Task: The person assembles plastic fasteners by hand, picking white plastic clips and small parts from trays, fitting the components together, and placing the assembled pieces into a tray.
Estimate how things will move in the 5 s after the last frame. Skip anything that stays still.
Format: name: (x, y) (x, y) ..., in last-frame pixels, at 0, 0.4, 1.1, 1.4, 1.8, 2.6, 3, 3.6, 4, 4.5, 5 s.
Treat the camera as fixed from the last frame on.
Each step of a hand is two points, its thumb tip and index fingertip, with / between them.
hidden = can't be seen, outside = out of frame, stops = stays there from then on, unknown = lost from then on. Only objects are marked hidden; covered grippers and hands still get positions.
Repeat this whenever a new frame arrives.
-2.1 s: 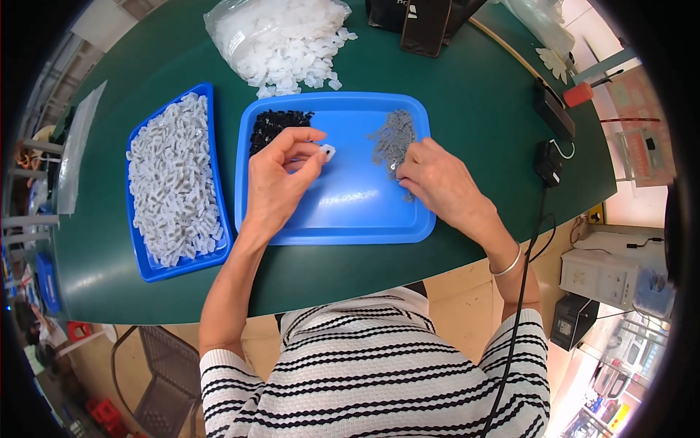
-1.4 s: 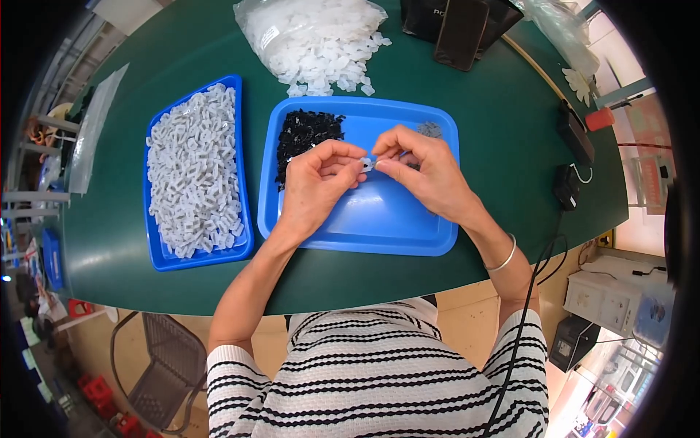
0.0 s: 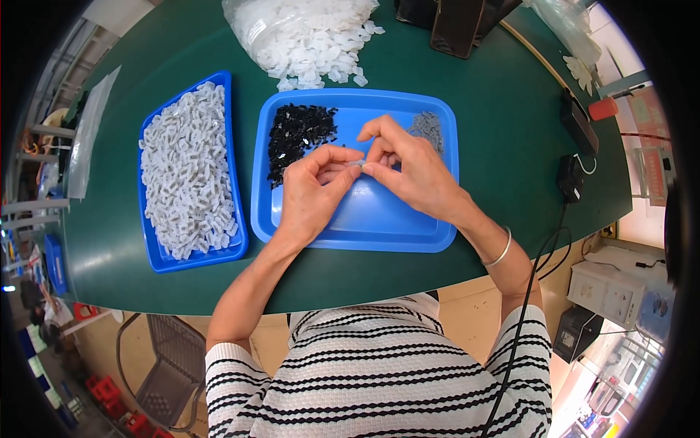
white plastic clip: hidden hidden hidden hidden hidden hidden (304, 103) (345, 146) (357, 145) (358, 145) (364, 147)
left hand: (355, 171)/(358, 159) (356, 165)/(358, 154) (354, 168)/(354, 159) (200, 141)/(198, 130) (207, 120)/(205, 111) (281, 83)/(275, 84) (292, 98)/(294, 100) (341, 149)/(342, 134) (353, 148)/(353, 137) (354, 148)/(353, 137) (360, 148)/(359, 139)
right hand: (369, 165)/(367, 142) (371, 163)/(365, 141) (368, 168)/(370, 163) (372, 139)/(370, 134) (358, 151)/(357, 148) (386, 143)/(387, 143) (393, 210)/(389, 208) (385, 148)/(386, 147) (380, 144)/(374, 139) (381, 146)/(373, 140) (377, 149)/(377, 131)

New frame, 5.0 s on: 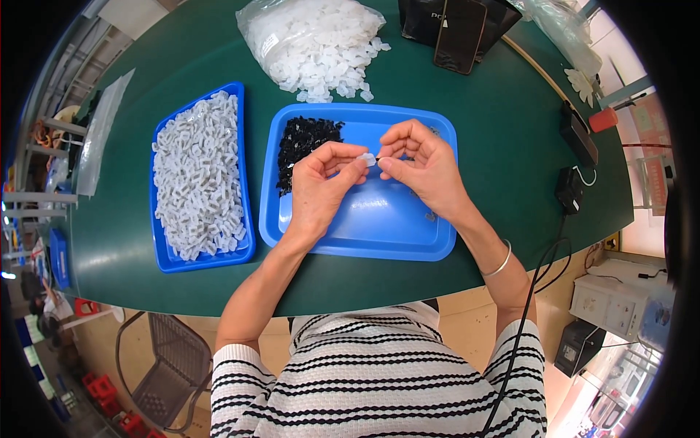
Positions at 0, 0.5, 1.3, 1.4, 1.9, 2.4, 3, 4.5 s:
small black plastic insert: (373, 161) (370, 164) (371, 166) (369, 164) (370, 165) (368, 162) (357, 161) hidden
left hand: (364, 160)/(364, 152) (365, 165)/(363, 154) (366, 168)/(366, 159) (365, 169)/(364, 158) (365, 171)/(363, 161) (362, 166)/(358, 157) (351, 167)/(354, 153) (360, 180)/(360, 165)
right hand: (380, 161)/(381, 144) (381, 165)/(383, 152) (379, 166)/(379, 146) (374, 172)/(373, 159) (375, 168)/(377, 163) (374, 169)/(372, 165) (419, 166)/(418, 163) (370, 168)/(373, 170)

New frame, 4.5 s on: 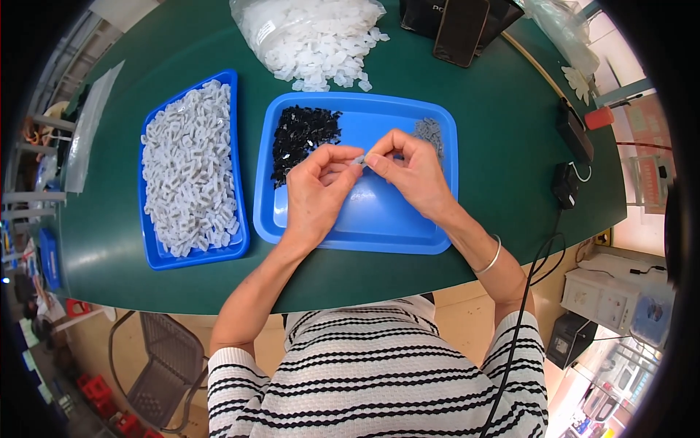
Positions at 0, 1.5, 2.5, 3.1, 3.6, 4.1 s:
white plastic clip: hidden (291, 100) (308, 114) (339, 145) (353, 150) (358, 145)
left hand: (359, 171)/(359, 155) (178, 142)/(177, 131) (308, 117)/(311, 101) (333, 142)/(331, 138) (350, 150)/(349, 144) (353, 148)/(351, 141)
right hand: (370, 159)/(372, 160) (391, 192)/(390, 184) (356, 182)/(352, 177) (379, 165)/(377, 163) (376, 152)/(376, 151) (369, 148)/(368, 146)

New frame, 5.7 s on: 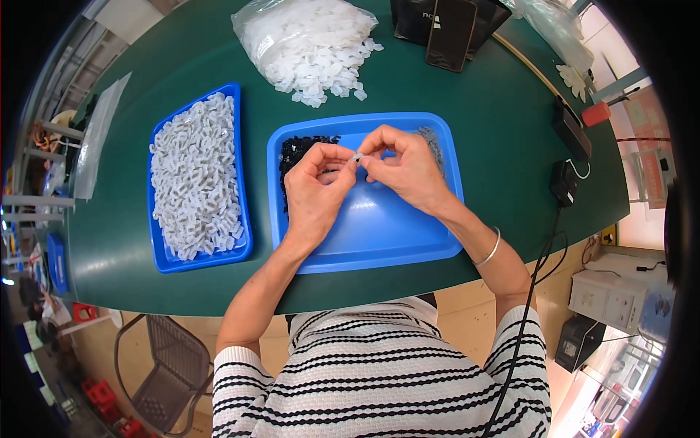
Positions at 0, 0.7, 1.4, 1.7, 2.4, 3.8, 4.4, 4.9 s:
white plastic clip: (358, 158) (363, 161) (359, 169) (355, 165) (360, 172) (330, 144) hidden hidden
left hand: (355, 164)/(351, 157) (360, 166)/(359, 156) (357, 170)/(359, 164) (354, 167)/(356, 161) (356, 172)/(359, 166) (322, 145)/(326, 133) (206, 135)/(206, 125) (295, 100)/(294, 92)
right hand: (363, 163)/(362, 158) (373, 157)/(372, 153) (408, 158)/(408, 156) (407, 153)/(404, 152) (373, 168)/(373, 155) (366, 159)/(364, 148) (379, 180)/(378, 177) (374, 169)/(371, 163)

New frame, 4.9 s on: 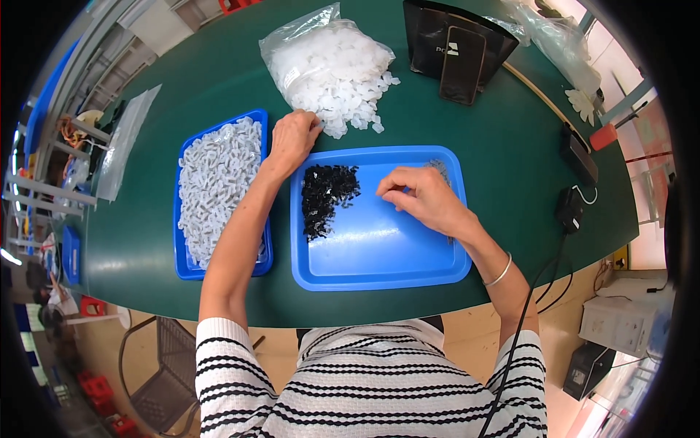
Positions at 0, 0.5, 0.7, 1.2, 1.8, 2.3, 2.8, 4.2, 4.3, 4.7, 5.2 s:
left hand: (317, 129)/(317, 122) (366, 181)/(368, 177) (373, 180)/(377, 174) (366, 179)/(365, 171) (374, 187)/(370, 176) (370, 186)/(368, 180) (374, 190)/(373, 183) (366, 184)/(363, 180) (365, 184)/(364, 181) (369, 190)/(371, 183) (371, 195)/(373, 188)
right hand: (387, 198)/(384, 191) (375, 190)/(374, 188) (380, 189)/(378, 186) (382, 183)/(381, 181) (383, 183)/(385, 184) (379, 190)/(381, 168) (384, 193)/(383, 169) (425, 173)/(425, 171) (423, 172)/(423, 169) (399, 187)/(396, 183) (394, 195)/(388, 177)

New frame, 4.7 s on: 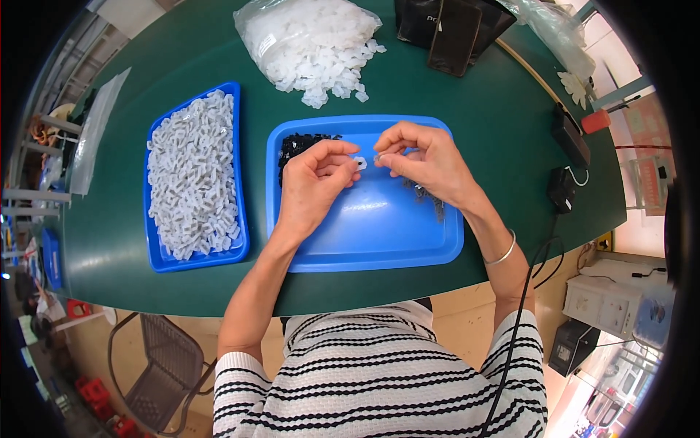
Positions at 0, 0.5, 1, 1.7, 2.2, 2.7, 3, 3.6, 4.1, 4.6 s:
white plastic clip: hidden hidden hidden hidden hidden (330, 120) (361, 149) (361, 151) (364, 153) (366, 155)
left hand: (354, 164)/(356, 156) (356, 170)/(358, 162) (360, 173)/(363, 164) (172, 148)/(168, 142) (304, 108)/(299, 104) (319, 123)/(320, 125) (353, 151)/(353, 152) (362, 153)/(364, 148) (358, 155)/(361, 149) (362, 164)/(364, 156)
right hand: (387, 161)/(384, 156) (381, 169)/(375, 150) (377, 171)/(373, 150) (375, 152)/(368, 144) (348, 154)/(353, 154) (375, 155)/(373, 152) (377, 154)/(372, 153) (375, 163)/(374, 148) (376, 161)/(383, 142) (377, 161)/(380, 139)

